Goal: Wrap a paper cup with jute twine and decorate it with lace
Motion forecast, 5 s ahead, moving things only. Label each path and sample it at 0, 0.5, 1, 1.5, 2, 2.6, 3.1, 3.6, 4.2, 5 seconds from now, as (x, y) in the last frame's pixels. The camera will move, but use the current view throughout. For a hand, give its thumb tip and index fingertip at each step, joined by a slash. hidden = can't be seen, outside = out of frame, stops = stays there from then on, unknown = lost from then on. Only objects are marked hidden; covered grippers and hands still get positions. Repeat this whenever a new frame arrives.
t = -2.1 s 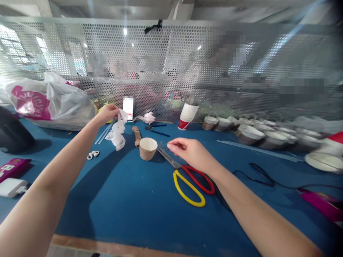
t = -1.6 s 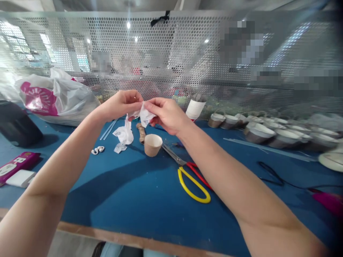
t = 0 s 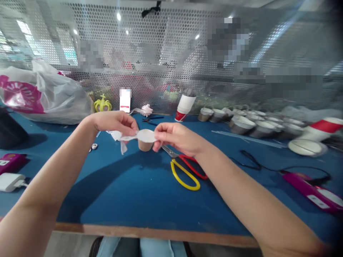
white lace strip: (130, 137) (140, 165) (147, 167) stops
twine-wrapped paper cup: (146, 141) (146, 141) (148, 140) (150, 152) (145, 152) stops
blue hot glue gun: hidden (185, 143) (181, 141) (188, 132) (181, 151) (180, 151) (180, 151) (179, 151) (180, 148) (180, 147)
left hand: (136, 136)/(132, 137) (133, 162)/(129, 158) (152, 149)/(147, 134) (150, 153)/(147, 148) (145, 153)/(142, 146) (144, 147)/(140, 145) (144, 147)/(140, 145) (143, 146)/(140, 145) (144, 148)/(141, 146) (143, 149)/(141, 145)
right hand: (150, 135)/(155, 137) (158, 166)/(159, 171) (184, 145)/(186, 144) (184, 140)/(183, 140) (175, 158)/(183, 167) (173, 158)/(185, 169) (174, 158)/(187, 169) (172, 158)/(183, 169) (174, 153)/(178, 164) (174, 152)/(178, 162)

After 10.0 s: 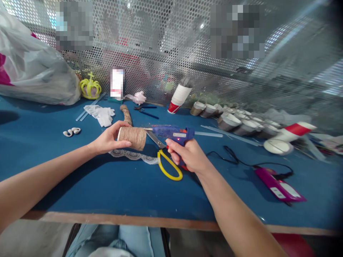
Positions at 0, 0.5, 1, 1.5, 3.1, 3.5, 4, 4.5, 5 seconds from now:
twine-wrapped paper cup: (132, 138) (130, 135) (129, 135) (129, 131) (118, 119) (120, 121) (127, 129) stops
roll of jute twine: (126, 114) (126, 114) (126, 114) (126, 114) (122, 104) (132, 105) stops
left hand: (131, 144)/(129, 129) (130, 135)/(127, 128) (130, 132)/(127, 130) (129, 130)/(126, 130) (122, 123)/(118, 113) (123, 125)/(121, 115) (130, 138)/(125, 123) (128, 131)/(124, 114) (145, 160)/(145, 158)
right hand: (165, 140)/(171, 152) (163, 144)/(169, 156) (161, 147)/(169, 157) (169, 140)/(166, 140) (122, 112)/(123, 109) (136, 118)/(128, 114) (141, 109)/(142, 107) (159, 149)/(156, 149) (154, 161)/(156, 161)

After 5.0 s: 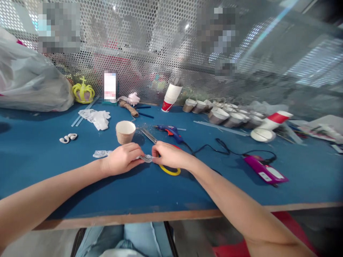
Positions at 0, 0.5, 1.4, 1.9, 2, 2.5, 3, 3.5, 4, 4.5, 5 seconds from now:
white lace strip: (129, 156) (133, 154) (117, 136) (117, 135) (117, 135) (118, 134) (117, 133) (118, 132) (121, 134) (121, 138) (122, 142)
twine-wrapped paper cup: (125, 132) (125, 132) (125, 132) (125, 132) (125, 132) (125, 132) (125, 132) (125, 133) (126, 145) (126, 149) (126, 153)
left hand: (144, 160)/(144, 158) (143, 158)/(136, 160) (118, 136)/(112, 137) (118, 136)/(112, 137) (118, 135)/(112, 137) (118, 135)/(112, 136) (117, 133)/(112, 135) (117, 132)/(111, 133) (117, 134)/(113, 136) (119, 139)/(111, 140) (119, 143)/(110, 142)
right hand: (153, 160)/(154, 159) (146, 164)/(143, 154) (133, 137)/(133, 138) (134, 135)/(135, 137) (134, 134)/(134, 136) (134, 134)/(134, 135) (133, 134)/(131, 132) (130, 135)/(131, 134) (135, 139)/(136, 138) (136, 142)/(137, 141) (135, 151)/(137, 143)

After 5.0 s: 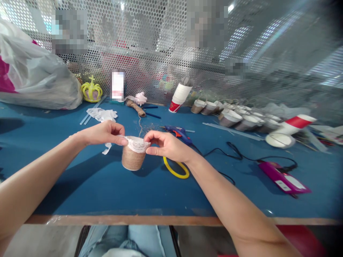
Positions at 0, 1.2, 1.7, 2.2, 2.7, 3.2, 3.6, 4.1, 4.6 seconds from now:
white lace strip: (130, 142) (131, 142) (134, 145) (139, 135) (140, 133) (140, 131) (139, 129) (139, 132) (141, 136)
twine-wrapped paper cup: (135, 153) (138, 157) (138, 160) (139, 145) (139, 141) (136, 139) stops
left hand: (127, 143)/(119, 142) (127, 143)/(119, 142) (129, 145)/(125, 145) (133, 131)/(127, 133) (144, 142)/(134, 133) (140, 134)/(133, 132) (139, 133)/(133, 132) (142, 139)/(133, 134) (144, 147)/(135, 134)
right hand: (145, 152)/(146, 144) (148, 156)/(152, 147) (149, 158)/(151, 148) (147, 145)/(152, 140) (143, 141)/(151, 140) (153, 134)/(146, 137) (148, 139)/(144, 142) (148, 139)/(143, 141) (148, 145)/(140, 141)

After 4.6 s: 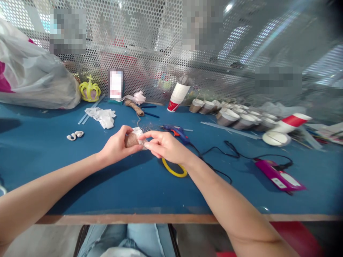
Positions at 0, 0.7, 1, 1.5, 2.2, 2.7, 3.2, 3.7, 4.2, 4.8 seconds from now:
white lace strip: (139, 135) (142, 142) (143, 142) (142, 136) (141, 134) (143, 139) (139, 144) (142, 145) (139, 164) (145, 148)
twine-wrapped paper cup: (134, 140) (136, 143) (136, 141) (136, 142) (135, 139) (138, 144) (139, 149) (142, 149) (149, 137) (138, 139)
left hand: (142, 146)/(133, 133) (142, 152)/(138, 135) (142, 149)/(135, 135) (140, 140)/(133, 136) (140, 140)/(132, 132) (147, 157)/(139, 137) (135, 133)/(134, 143) (139, 141)/(137, 138) (141, 154)/(135, 156) (141, 135)/(142, 134)
right hand: (146, 144)/(138, 140) (147, 142)/(138, 133) (147, 144)/(136, 137) (149, 146)/(138, 143) (150, 134)/(149, 139) (143, 140)/(143, 143) (147, 151)/(154, 152) (151, 151)/(157, 153) (158, 143)/(162, 145) (156, 141)/(154, 130)

